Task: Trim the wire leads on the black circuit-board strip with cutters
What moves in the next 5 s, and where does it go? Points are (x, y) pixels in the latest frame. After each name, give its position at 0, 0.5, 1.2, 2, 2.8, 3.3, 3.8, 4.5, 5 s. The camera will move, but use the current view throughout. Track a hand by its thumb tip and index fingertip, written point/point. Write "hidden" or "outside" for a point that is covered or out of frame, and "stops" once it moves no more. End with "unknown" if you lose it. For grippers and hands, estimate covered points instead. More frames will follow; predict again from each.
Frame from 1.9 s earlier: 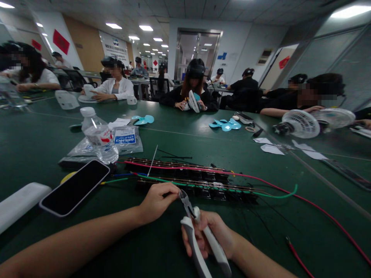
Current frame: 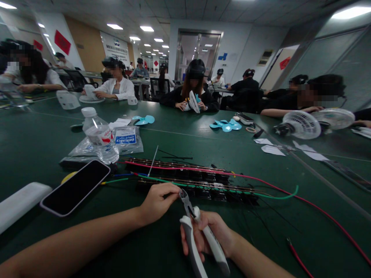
right hand: (200, 222)/(181, 237) (200, 223)/(182, 238) (199, 224)/(187, 238) (200, 224)/(189, 242) (200, 225)/(189, 242) (199, 225)/(189, 239) (200, 224)/(186, 237) (202, 223)/(187, 237) (201, 227)/(191, 239)

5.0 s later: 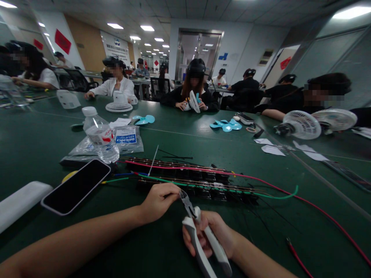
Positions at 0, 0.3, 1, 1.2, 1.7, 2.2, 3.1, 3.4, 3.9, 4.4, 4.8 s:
right hand: (201, 226)/(191, 238) (198, 228)/(194, 239) (201, 225)/(185, 237) (201, 223)/(186, 237) (201, 226)/(190, 236) (200, 226)/(187, 235) (200, 225)/(182, 236) (199, 224)/(181, 237) (199, 227)/(183, 240) (199, 225)/(179, 235) (199, 225)/(181, 238)

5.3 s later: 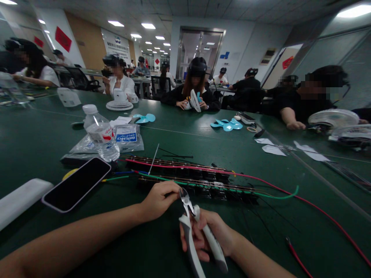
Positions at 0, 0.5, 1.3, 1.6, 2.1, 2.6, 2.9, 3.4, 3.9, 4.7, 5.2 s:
right hand: (199, 225)/(185, 236) (200, 222)/(185, 235) (197, 223)/(178, 233) (196, 225)/(175, 234) (195, 226)/(174, 238) (193, 225)/(176, 239) (193, 225)/(178, 237) (192, 225)/(178, 239) (194, 226)/(172, 235) (193, 225)/(174, 237) (193, 224)/(179, 234)

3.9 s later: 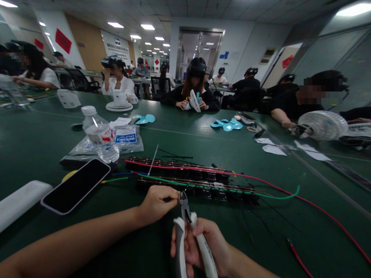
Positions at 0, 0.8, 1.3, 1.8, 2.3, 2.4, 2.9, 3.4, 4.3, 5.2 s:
right hand: (194, 227)/(172, 236) (193, 227)/(174, 239) (193, 226)/(179, 236) (195, 225)/(180, 236) (194, 226)/(175, 236) (194, 226)/(175, 235) (194, 225)/(176, 236) (194, 223)/(179, 237) stops

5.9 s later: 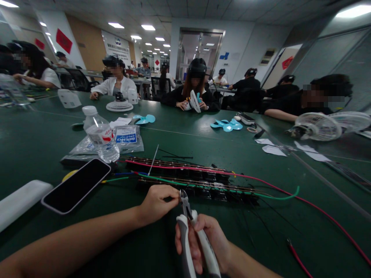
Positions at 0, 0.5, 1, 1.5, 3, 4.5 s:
right hand: (195, 222)/(178, 233) (194, 222)/(178, 232) (195, 223)/(172, 232) (195, 223)/(179, 237) (195, 224)/(187, 237) (195, 221)/(184, 230)

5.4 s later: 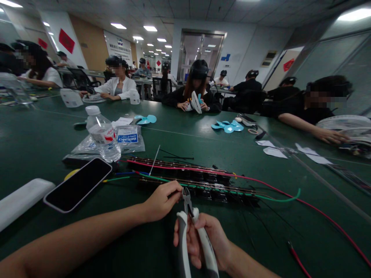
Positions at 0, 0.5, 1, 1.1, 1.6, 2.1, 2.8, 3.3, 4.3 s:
right hand: (195, 220)/(175, 226) (195, 220)/(179, 228) (199, 223)/(183, 229) (200, 226)/(181, 231) (199, 223)/(183, 229) (196, 222)/(183, 230) (190, 217)/(184, 232) (191, 217)/(182, 230) (192, 236)/(170, 227)

